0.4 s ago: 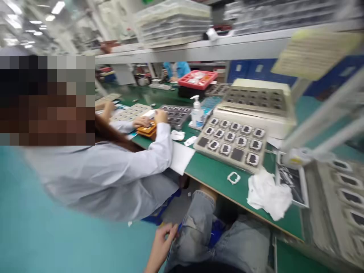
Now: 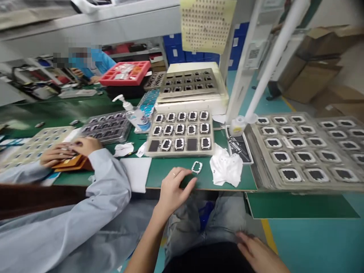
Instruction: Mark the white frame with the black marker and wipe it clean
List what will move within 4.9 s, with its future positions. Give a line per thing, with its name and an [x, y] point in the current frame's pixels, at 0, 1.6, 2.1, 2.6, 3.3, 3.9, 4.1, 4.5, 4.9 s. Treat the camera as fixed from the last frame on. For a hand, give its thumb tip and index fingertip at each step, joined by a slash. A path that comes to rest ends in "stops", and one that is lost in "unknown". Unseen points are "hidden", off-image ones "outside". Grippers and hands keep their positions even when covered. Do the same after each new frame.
white square frame: [197, 167] [197, 167] [197, 167] [197, 167] [197, 167] [193, 171] [189, 171] [185, 171] [184, 170]
black marker: [235, 147] [237, 149] [236, 147] [243, 151] [248, 151] [247, 173] [225, 193] [210, 187] [204, 185]
right hand: [239, 243]/[234, 237] [233, 147]/[235, 145] [234, 146]/[236, 143] [239, 147]/[245, 141] [252, 153]/[246, 147] [238, 163]/[244, 166] [215, 185]/[223, 174] [197, 178]/[202, 175] [189, 176]/[194, 184]

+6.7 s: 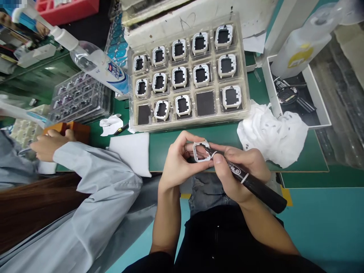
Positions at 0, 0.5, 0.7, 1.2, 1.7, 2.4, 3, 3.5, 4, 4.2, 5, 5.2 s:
black marker: [249, 182] [247, 188] [248, 188] [248, 185] [250, 190] hidden outside [290, 84] [327, 98] stops
white wiping cloth: [277, 136] [277, 136] [277, 136] [277, 136] [277, 136] [277, 136] [277, 136] [277, 136] [277, 136] [277, 136] [357, 143] outside
left hand: [220, 167]/[202, 144] [216, 166]/[200, 142] [216, 167]/[200, 143] [219, 163]/[202, 141] [220, 166]/[204, 142] [216, 160]/[204, 141] [217, 160]/[206, 142] [217, 160]/[205, 141] [217, 159]/[205, 142] [217, 160]/[206, 143] [215, 158]/[205, 141] [215, 158]/[206, 141]
right hand: [212, 158]/[223, 166] [212, 166]/[226, 175] [211, 167]/[222, 171] [212, 165]/[220, 164] [214, 163]/[224, 173] [275, 149]/[292, 131] [343, 57]/[321, 47] [283, 94]/[280, 93] [320, 107]/[298, 105] [318, 161]/[291, 132] outside outside

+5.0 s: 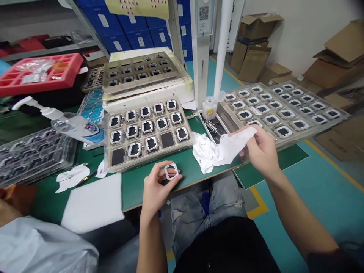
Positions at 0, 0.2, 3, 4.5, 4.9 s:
white wiping cloth: [234, 144] [235, 135] [210, 106] [210, 111] [209, 111]
right hand: [243, 131]/[236, 134] [232, 131]/[237, 127] [208, 104]/[206, 100] [219, 97]/[211, 89] [214, 96]/[209, 97]

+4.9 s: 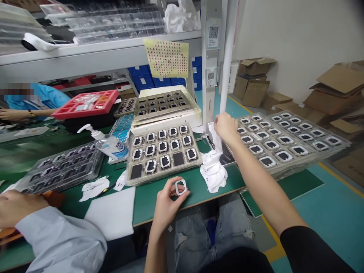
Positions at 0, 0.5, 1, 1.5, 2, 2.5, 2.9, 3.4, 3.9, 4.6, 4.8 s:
white square frame: [181, 187] [181, 186] [181, 187] [180, 186] [183, 180] [187, 183] [187, 184] [189, 185] [189, 186] [188, 184] [185, 185]
white wiping cloth: [214, 134] [215, 135] [216, 138] [228, 154] [220, 172] [210, 181] [208, 186] [204, 185] [200, 183] [203, 181] [206, 179]
left hand: [188, 190]/[182, 181] [187, 189]/[183, 180] [187, 189]/[183, 180] [187, 189]/[182, 180] [191, 184]/[183, 174] [194, 187]/[189, 177] [195, 189]/[189, 177] [196, 190]/[191, 178] [195, 189]/[193, 180] [196, 189]/[191, 179] [195, 191]/[188, 178]
right hand: [218, 123]/[214, 123] [218, 124]/[215, 123] [220, 128]/[217, 120] [231, 151]/[237, 153] [213, 169]/[221, 167] [205, 180]/[207, 180] [204, 183]/[202, 188] [200, 183]/[197, 187] [199, 186]/[194, 186] [201, 185]/[201, 183] [201, 182]/[207, 180]

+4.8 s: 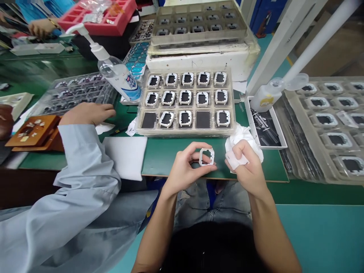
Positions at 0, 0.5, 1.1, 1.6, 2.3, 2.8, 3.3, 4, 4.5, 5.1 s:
white square frame: [206, 157] [207, 156] [206, 158] [207, 156] [207, 158] [210, 158] [206, 158] [206, 157] [212, 168] [205, 180]
white wiping cloth: [236, 159] [232, 161] [285, 171] [222, 163] [219, 157] [221, 161] [240, 162] [234, 156] [235, 150] [217, 145]
left hand: [218, 168]/[211, 150] [218, 166]/[211, 149] [214, 164]/[208, 150] [217, 164]/[212, 149] [216, 165]/[215, 152] [217, 164]/[217, 153] [220, 171]/[210, 150] [218, 167]/[208, 139] [221, 180]/[214, 137] [206, 204]/[207, 141]
right hand: [227, 159]/[238, 160] [222, 156]/[240, 165] [290, 164]/[262, 161] [213, 159]/[237, 165] [209, 154]/[235, 163] [212, 157]/[236, 165] [227, 153]/[240, 163] [227, 150]/[237, 160] [228, 144]/[238, 155] [215, 140]/[225, 146]

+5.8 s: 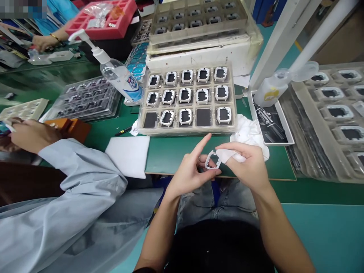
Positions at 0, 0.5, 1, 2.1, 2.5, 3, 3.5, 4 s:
white square frame: [213, 161] [213, 161] [213, 162] [210, 160] [209, 160] [205, 158] [208, 160] [208, 161]
black marker: [271, 125] [271, 125] [271, 125] [270, 123] [279, 124] [274, 140] [263, 159] [252, 154]
white wiping cloth: [229, 155] [224, 156] [241, 144] stops
left hand: [221, 173]/[210, 134] [222, 174]/[209, 133] [222, 174]/[208, 131] [223, 175]/[214, 153] [222, 175]/[212, 152] [222, 171]/[204, 151] [220, 174]/[209, 154] [223, 172]/[210, 154]
right hand: [220, 155]/[216, 152] [218, 157]/[215, 155] [233, 135]/[240, 142] [268, 128]/[271, 119] [271, 129]/[279, 118] [261, 150]/[276, 127] [241, 159]/[249, 154] [238, 155]/[240, 149]

